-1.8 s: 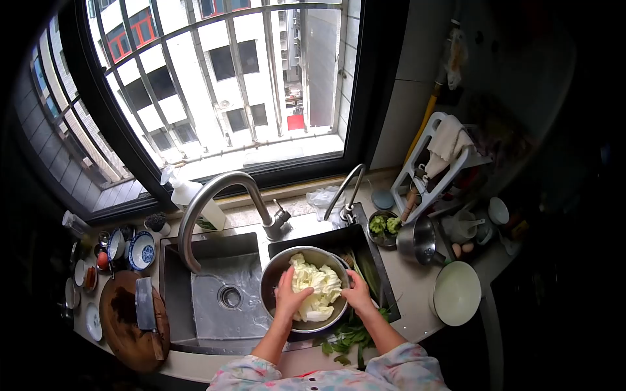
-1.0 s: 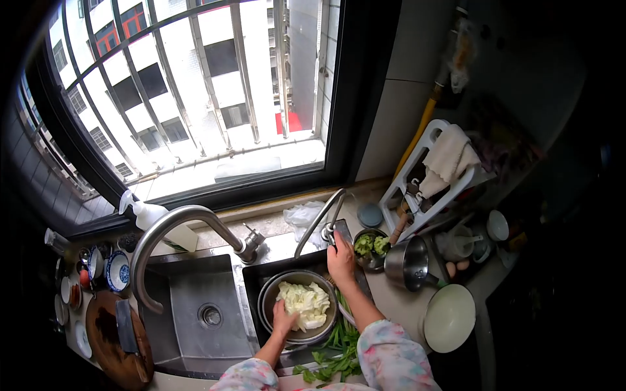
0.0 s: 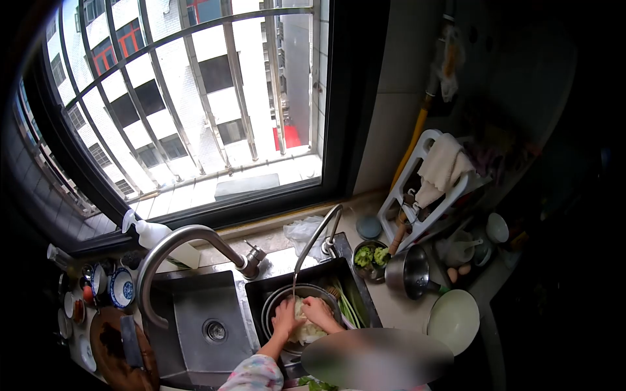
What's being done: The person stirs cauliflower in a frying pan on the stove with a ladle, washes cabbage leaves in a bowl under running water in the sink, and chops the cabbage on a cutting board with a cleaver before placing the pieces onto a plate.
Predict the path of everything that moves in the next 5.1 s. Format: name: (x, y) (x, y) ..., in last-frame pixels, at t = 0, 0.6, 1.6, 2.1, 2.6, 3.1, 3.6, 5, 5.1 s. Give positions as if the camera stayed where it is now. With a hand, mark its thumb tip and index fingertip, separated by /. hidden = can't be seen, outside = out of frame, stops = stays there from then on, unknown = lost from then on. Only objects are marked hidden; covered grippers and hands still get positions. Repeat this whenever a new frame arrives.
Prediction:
left hand: (304, 321)/(293, 301) (286, 309)/(288, 296) (302, 315)/(300, 307) (282, 321)/(283, 317) (278, 328)/(271, 317) (303, 319)/(294, 313) (299, 329)/(294, 319) (298, 335)/(298, 330) (298, 332)/(299, 326)
right hand: (303, 305)/(305, 301) (308, 322)/(310, 305) (296, 314)/(303, 296) (312, 316)/(317, 303) (302, 325)/(308, 318) (321, 319)/(317, 310) (307, 328)/(308, 321) stops

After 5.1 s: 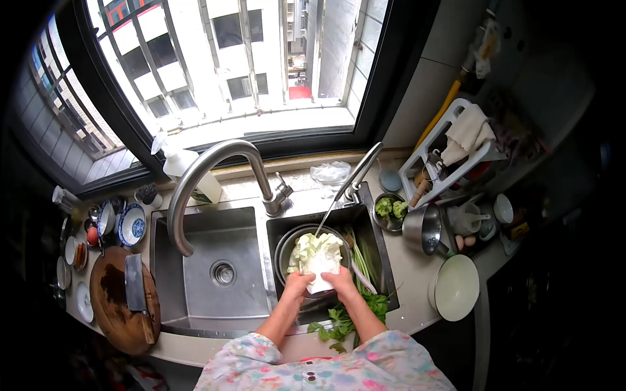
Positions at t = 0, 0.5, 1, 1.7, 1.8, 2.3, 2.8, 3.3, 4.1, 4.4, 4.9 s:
pale cabbage leaves: (317, 258) (316, 258) (319, 258) (319, 257) (319, 256) (317, 260) (311, 260) (308, 258) (311, 255) (313, 254) (304, 264)
left hand: (314, 275)/(314, 269) (318, 271)/(317, 272) (314, 262)/(319, 271) (321, 271)/(322, 273) (322, 273)/(323, 272) (312, 269)/(314, 271) (301, 270)/(299, 266) (296, 268)/(292, 266) (303, 263)/(300, 259) (312, 265)/(301, 260) (304, 279)/(298, 268)
right hand: (322, 274)/(322, 267) (320, 276)/(326, 271) (326, 266)/(321, 267) (327, 267)/(324, 265) (325, 265)/(325, 263) (320, 265)/(319, 261) (325, 261)/(333, 254) (331, 253)/(334, 255) (327, 262)/(321, 261) (315, 270)/(319, 265) (329, 262)/(328, 254)

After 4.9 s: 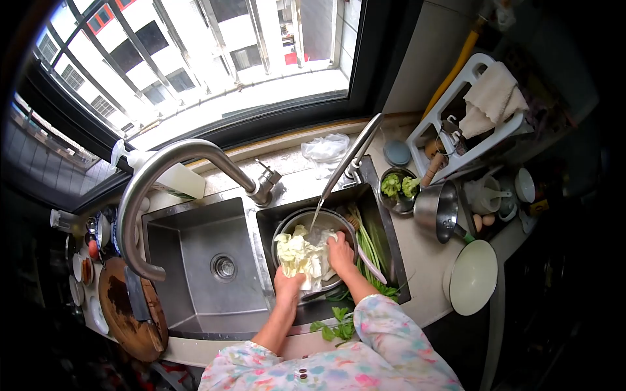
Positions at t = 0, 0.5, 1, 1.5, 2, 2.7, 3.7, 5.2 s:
pale cabbage leaves: (303, 255) (305, 253) (300, 250) (313, 243) (308, 252) (293, 250) (304, 251) (278, 255)
left hand: (303, 275)/(297, 262) (299, 270)/(293, 258) (298, 270)/(290, 255) (313, 271)/(311, 247) (311, 270)/(310, 251) (297, 269)/(290, 251) (308, 264)/(303, 251) (286, 274)/(276, 254)
right hand: (333, 249)/(330, 240) (347, 243)/(342, 237) (334, 246)/(331, 241) (341, 239)/(337, 235) (316, 231)/(317, 237) (326, 252)/(329, 248) (339, 247)/(339, 246) (308, 250)/(307, 247)

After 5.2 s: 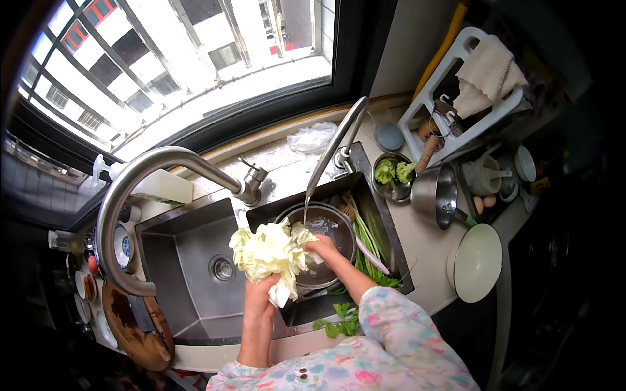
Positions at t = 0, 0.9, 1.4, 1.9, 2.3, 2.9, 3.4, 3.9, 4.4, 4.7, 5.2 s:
pale cabbage leaves: (272, 255) (302, 241) (303, 257) (289, 260) (292, 255) (305, 268) (311, 269) (326, 290) (285, 312) (245, 323) (115, 332)
thin gooseneck faucet: (349, 118) (349, 118) (349, 118) (349, 118) (349, 118) (345, 121) (340, 138) stops
left hand: (280, 275)/(269, 255) (309, 259)/(308, 243) (298, 270)/(308, 258) (287, 272)/(297, 259) (301, 270)/(308, 256) (312, 278)/(315, 269) (318, 286)/(310, 263) (326, 309)/(325, 282) (289, 342)/(287, 313) (252, 339)/(248, 315) (125, 340)/(114, 330)
right hand: (304, 246)/(303, 242) (323, 239)/(317, 229) (322, 272)/(316, 253) (310, 259)/(309, 254) (325, 248)/(319, 246) (348, 163)/(349, 160) (337, 241)/(328, 223) (344, 272)/(336, 261) (311, 305)/(306, 288) (251, 323)/(249, 306) (127, 334)/(122, 314)

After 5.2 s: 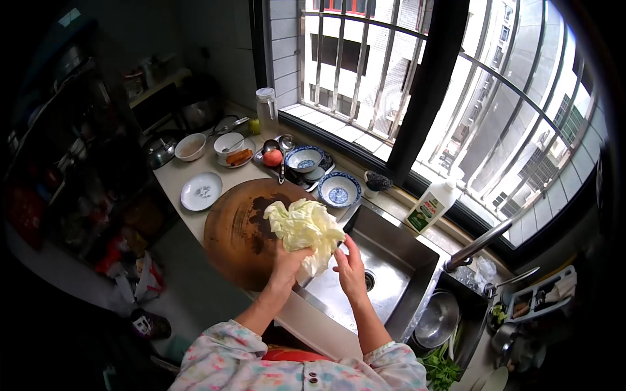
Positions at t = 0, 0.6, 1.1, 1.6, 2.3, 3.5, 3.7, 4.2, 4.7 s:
pale cabbage leaves: (305, 231) (249, 210) (248, 210) (247, 210) (248, 209) (251, 207) (247, 203) (250, 207) (242, 202)
cleaver with wooden handle: (315, 266) (301, 230) (304, 228) (288, 213) (250, 200) (242, 207) (246, 205) (242, 212) (246, 212)
left hand: (314, 248)/(302, 227) (248, 217)/(238, 210) (241, 217)/(244, 209) (240, 233)/(244, 218) (252, 228)/(252, 222) (250, 229)/(247, 227) (245, 230)/(245, 224) (245, 231)/(245, 228) (231, 230)/(233, 218)
right hand: (336, 250)/(346, 235) (296, 260)/(318, 244) (298, 258)/(307, 249) (291, 244)/(296, 236) (270, 229)/(268, 219) (262, 234)/(263, 224) (265, 234)/(265, 222) (263, 238)/(263, 231) (264, 238)/(265, 231)

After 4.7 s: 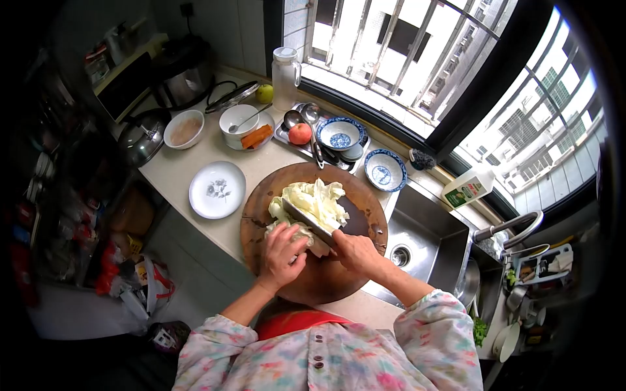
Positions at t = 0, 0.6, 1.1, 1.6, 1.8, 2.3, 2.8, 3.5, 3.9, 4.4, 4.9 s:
cleaver with wooden handle: (309, 222) (304, 224) (310, 217) (282, 239) (282, 237) (291, 244) (293, 242) (369, 229) stops
left hand: (300, 251)/(303, 239) (302, 256)/(299, 243) (288, 255)/(282, 244) (293, 250)/(286, 245) (292, 252)/(286, 245) (290, 262)/(284, 256) (293, 262)/(285, 256) (303, 260)/(289, 251) (291, 268)/(302, 249) (300, 251)/(307, 235) (303, 246)/(320, 203)
right hand: (339, 250)/(340, 242) (336, 254)/(336, 244) (337, 255)/(345, 250) (314, 270)/(318, 262) (312, 266)/(315, 256) (322, 279)/(325, 271) (320, 282)/(323, 268) (373, 250)/(377, 250) (368, 238)/(378, 234) (312, 212)/(308, 203) (362, 272)/(381, 259)

